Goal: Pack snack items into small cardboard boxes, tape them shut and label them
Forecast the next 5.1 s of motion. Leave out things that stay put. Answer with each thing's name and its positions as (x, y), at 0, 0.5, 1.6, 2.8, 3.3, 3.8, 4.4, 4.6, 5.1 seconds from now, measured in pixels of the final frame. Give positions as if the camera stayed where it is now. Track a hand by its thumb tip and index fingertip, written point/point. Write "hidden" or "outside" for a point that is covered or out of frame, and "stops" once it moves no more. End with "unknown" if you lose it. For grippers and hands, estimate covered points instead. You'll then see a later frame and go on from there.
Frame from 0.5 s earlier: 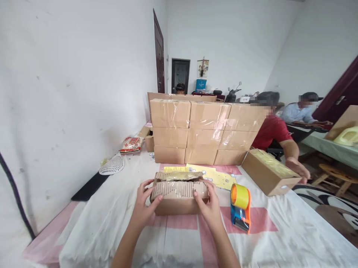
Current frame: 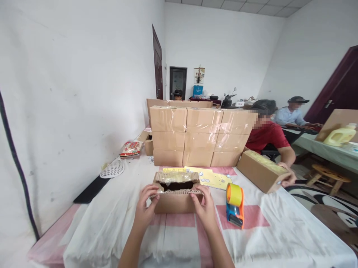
small cardboard box with printed flap: (176, 194) (176, 194) (178, 189) (179, 189) (178, 198) (178, 190) (181, 187) stops
yellow snack box: (176, 170) (176, 170) hidden (172, 161) (178, 175) (181, 188) (186, 181) stops
left hand: (157, 195)/(158, 194) (154, 203)/(157, 202) (161, 194)/(169, 175) (163, 170)/(160, 163) (161, 184)/(156, 170) (167, 191)/(170, 183) (164, 179)/(167, 170) (146, 195)/(159, 180) (161, 186)/(166, 181)
right hand: (194, 194)/(194, 188) (195, 207)/(190, 194) (196, 207)/(192, 199) (200, 210)/(195, 201) (199, 212)/(194, 203) (197, 212)/(192, 202) (198, 210)/(194, 200) (198, 200)/(196, 195) (197, 176)/(203, 163)

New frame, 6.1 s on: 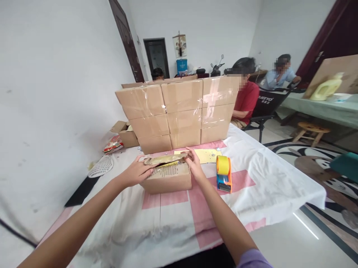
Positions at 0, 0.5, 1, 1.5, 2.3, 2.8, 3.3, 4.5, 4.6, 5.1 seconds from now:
left hand: (153, 168)/(161, 165) (146, 165)/(152, 161) (161, 180)/(166, 169) (167, 164)/(170, 166) (167, 161)/(174, 161) (167, 161)/(174, 160) (168, 161)/(175, 162) (169, 177)/(169, 167) (165, 176)/(165, 167) (146, 179)/(145, 174)
right hand: (185, 156)/(186, 148) (185, 156)/(185, 149) (185, 156)/(184, 149) (185, 156)/(184, 150) (186, 155)/(184, 149) (186, 155)/(184, 149) (187, 155)/(185, 146) (188, 156)/(184, 155) (189, 155)/(184, 153) (195, 154)/(192, 151)

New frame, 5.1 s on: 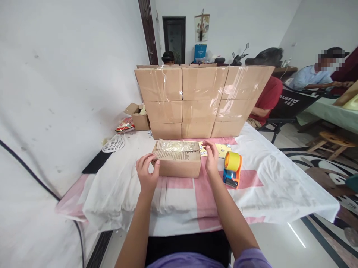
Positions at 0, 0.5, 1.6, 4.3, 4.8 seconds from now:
orange and blue tape dispenser: (232, 169) (231, 170) (213, 180) stops
left hand: (158, 162)/(157, 158) (207, 191)/(209, 188) (210, 189)/(213, 185) unknown
right hand: (208, 146)/(205, 143) (229, 166)/(230, 163) (220, 171)/(214, 174) (221, 171)/(213, 170) (221, 172)/(213, 173)

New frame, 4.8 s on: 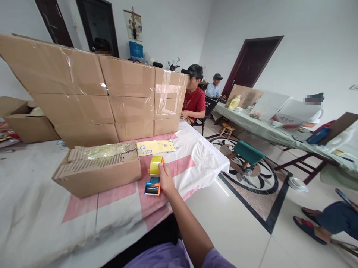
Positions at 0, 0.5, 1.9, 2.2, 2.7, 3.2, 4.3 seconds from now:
orange and blue tape dispenser: (155, 176) (156, 174) (159, 176) (162, 175) (162, 175) (155, 183) (144, 189)
strip of clear tape: hidden hidden hidden hidden (155, 205) (142, 216) (138, 223)
right hand: (161, 162)/(155, 167) (161, 162)/(155, 164) (166, 169)/(163, 178) (170, 168)/(166, 177) (168, 167)/(162, 171) (161, 175)/(154, 174) (139, 179)/(142, 179)

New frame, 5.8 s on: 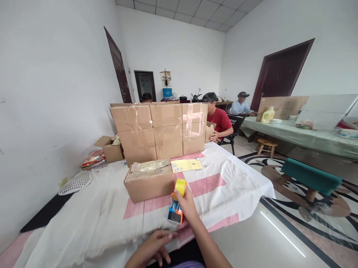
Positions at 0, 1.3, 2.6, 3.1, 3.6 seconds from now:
orange and blue tape dispenser: (178, 202) (190, 196) hidden (187, 210) (196, 176)
strip of clear tape: (173, 230) (177, 226) (173, 237) (161, 230) (150, 230)
left hand: (173, 233)/(177, 240) (176, 236)/(177, 260) (171, 239)/(174, 262) (165, 233)/(164, 256) (150, 219)/(154, 242)
right hand: (175, 189)/(175, 191) (197, 184)/(192, 186) unknown

